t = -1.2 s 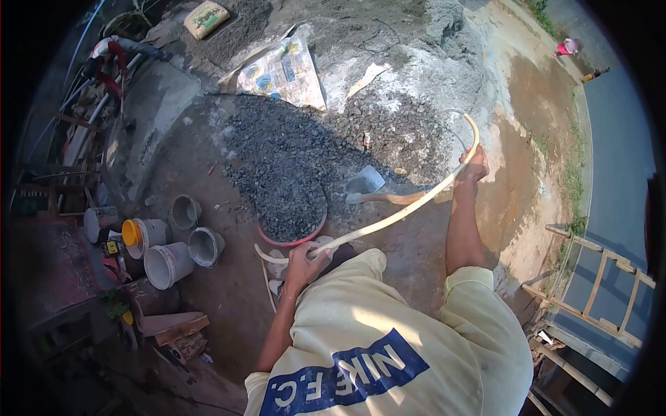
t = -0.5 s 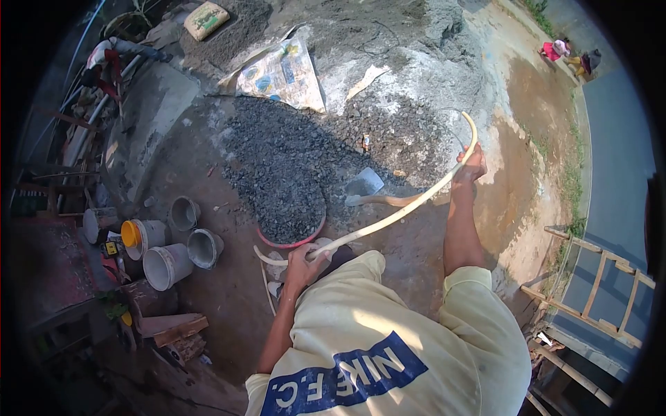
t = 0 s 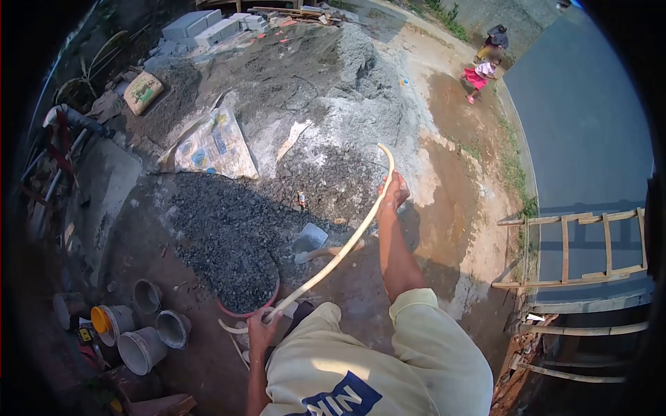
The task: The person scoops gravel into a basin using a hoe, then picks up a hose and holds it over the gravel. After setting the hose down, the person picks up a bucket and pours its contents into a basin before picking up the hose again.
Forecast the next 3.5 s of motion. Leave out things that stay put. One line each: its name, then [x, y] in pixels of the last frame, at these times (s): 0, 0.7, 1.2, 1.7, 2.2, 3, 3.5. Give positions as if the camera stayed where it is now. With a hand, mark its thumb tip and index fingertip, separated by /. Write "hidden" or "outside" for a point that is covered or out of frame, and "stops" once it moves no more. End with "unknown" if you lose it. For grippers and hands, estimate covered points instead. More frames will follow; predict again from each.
pale yellow hose: [335, 261] [311, 265] [303, 265] [300, 267] [311, 267] [331, 268] [338, 270]
left hand: [281, 313]/[274, 311] [270, 317]/[264, 315] [267, 319]/[260, 316] [266, 320]/[258, 317] [272, 318]/[264, 315] [284, 314]/[277, 309] [288, 312]/[283, 306]
right hand: [396, 171]/[394, 172] [366, 155]/[363, 156] [353, 151]/[350, 152] [347, 151]/[343, 152] [367, 157]/[363, 159] [405, 170]/[402, 171] [423, 182]/[416, 185]

